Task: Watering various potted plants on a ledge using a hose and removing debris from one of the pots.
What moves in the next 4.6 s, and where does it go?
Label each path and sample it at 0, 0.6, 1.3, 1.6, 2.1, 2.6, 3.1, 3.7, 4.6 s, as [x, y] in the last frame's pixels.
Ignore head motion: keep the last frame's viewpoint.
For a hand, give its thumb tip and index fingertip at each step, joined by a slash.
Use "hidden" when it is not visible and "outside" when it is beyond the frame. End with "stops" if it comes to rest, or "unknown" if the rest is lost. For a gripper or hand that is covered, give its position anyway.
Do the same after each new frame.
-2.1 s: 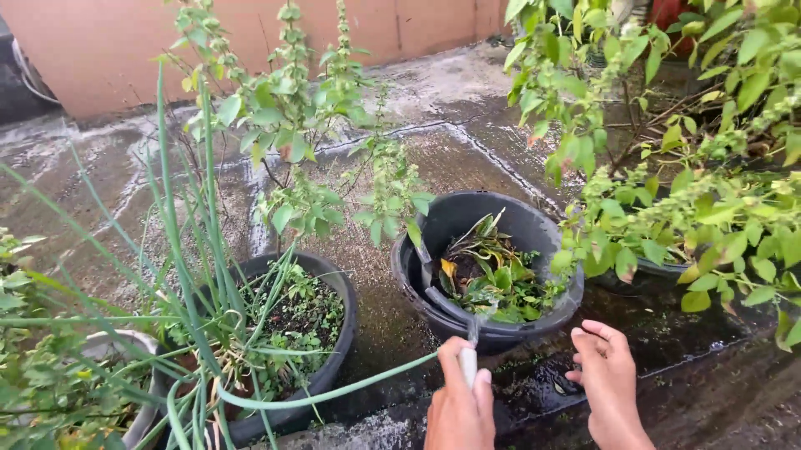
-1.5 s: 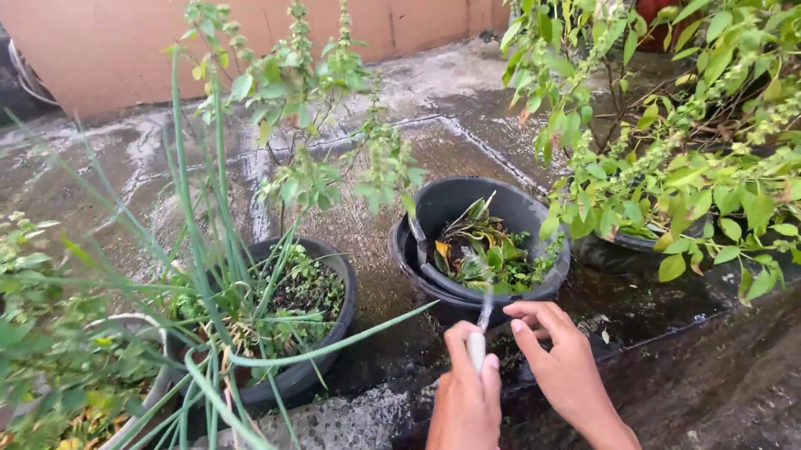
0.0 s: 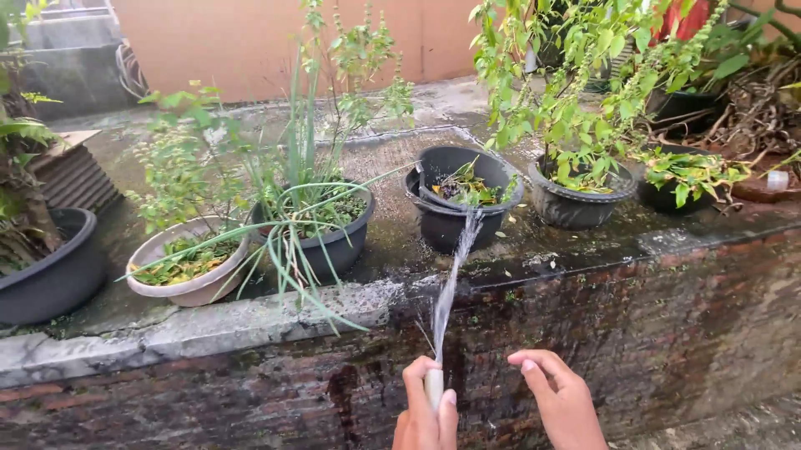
beige garden hose: [434, 387] outside outside outside outside outside outside outside outside
left hand: [447, 393]/[439, 373] outside outside outside outside outside outside outside outside
right hand: [524, 357]/[506, 363] outside outside outside outside outside outside outside outside

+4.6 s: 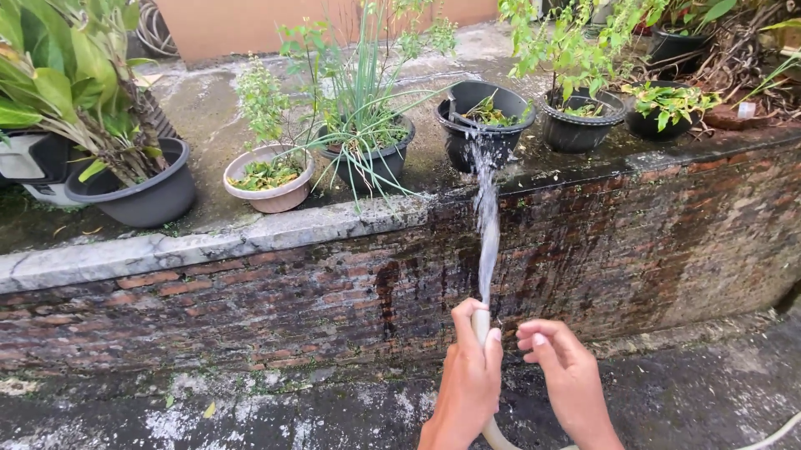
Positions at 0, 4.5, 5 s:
beige garden hose: [481, 326] outside outside

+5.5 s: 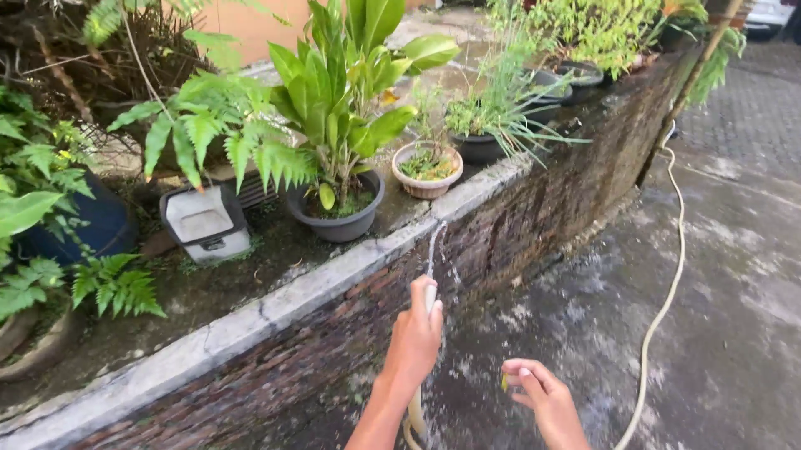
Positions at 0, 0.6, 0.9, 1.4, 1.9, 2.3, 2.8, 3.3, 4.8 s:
beige garden hose: [429, 299] [474, 231] [490, 207] [500, 207] [491, 212] [496, 219] [489, 225] [496, 231] [491, 224]
left hand: [438, 305]/[435, 288] [480, 233]/[477, 224] [496, 208]/[492, 201] [505, 207]/[502, 202] [497, 212]/[495, 206] [502, 220]/[498, 213] [497, 225]/[493, 217] [505, 230]/[497, 225] [497, 225]/[492, 217]
right hand: [524, 364]/[504, 367] [512, 259]/[499, 263] [511, 211]/[494, 217] [539, 188]/[521, 198] [536, 217]/[522, 231] [524, 233]/[511, 245] [508, 240]/[496, 249] [509, 246]/[498, 255] [518, 235]/[505, 246]

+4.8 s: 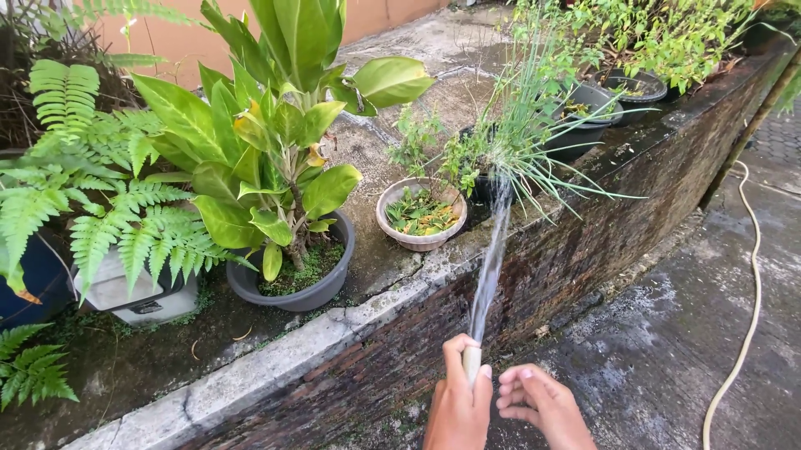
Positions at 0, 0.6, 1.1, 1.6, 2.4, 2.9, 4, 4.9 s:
beige garden hose: [472, 364] [475, 364] [485, 372] [481, 373] [486, 377] [464, 376] [462, 360] [493, 342]
left hand: [482, 368]/[476, 350] [487, 370]/[479, 353] [495, 380]/[489, 362] [493, 381]/[486, 361] [499, 384]/[493, 367] [476, 381]/[469, 361] [475, 363]/[467, 347] [505, 343]/[500, 332]

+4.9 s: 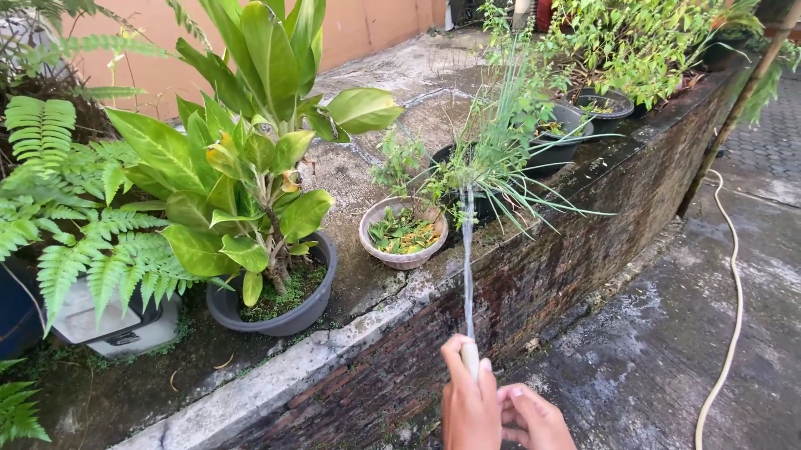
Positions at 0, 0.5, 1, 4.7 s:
beige garden hose: [469, 360] [533, 337] [544, 339] [511, 347]
left hand: [481, 361]/[476, 350] [548, 339]/[540, 330] [563, 341]/[557, 337] [521, 347]/[520, 340]
right hand: [514, 385]/[496, 401] [577, 391]/[557, 390] [592, 400]/[567, 400] [535, 391]/[511, 373]

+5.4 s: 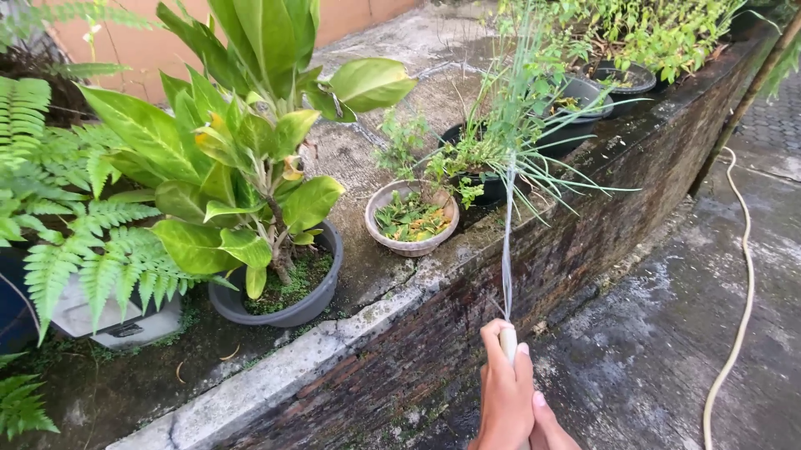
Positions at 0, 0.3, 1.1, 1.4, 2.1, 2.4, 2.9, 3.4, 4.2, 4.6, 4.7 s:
beige garden hose: [508, 344] [469, 343] [405, 377] [409, 367] [432, 345] [432, 377] [434, 397] [400, 373] [418, 387] [418, 393] [420, 396]
left hand: [518, 343]/[516, 335] [478, 344]/[476, 336] [413, 375]/[410, 365] [408, 365]/[410, 350] [383, 336]/[396, 322] [437, 308]/[455, 313] [411, 341]/[419, 320] [389, 339]/[400, 333] [404, 363]/[418, 356] [404, 369]/[419, 364] [406, 370]/[421, 367]
right hand: [532, 389]/[511, 370] [479, 382]/[466, 376] [427, 381]/[411, 385] [417, 360]/[403, 367] [429, 343]/[421, 365] [423, 351]/[421, 377] [420, 327]/[414, 353] [383, 339]/[378, 370] [389, 359]/[385, 390] stops

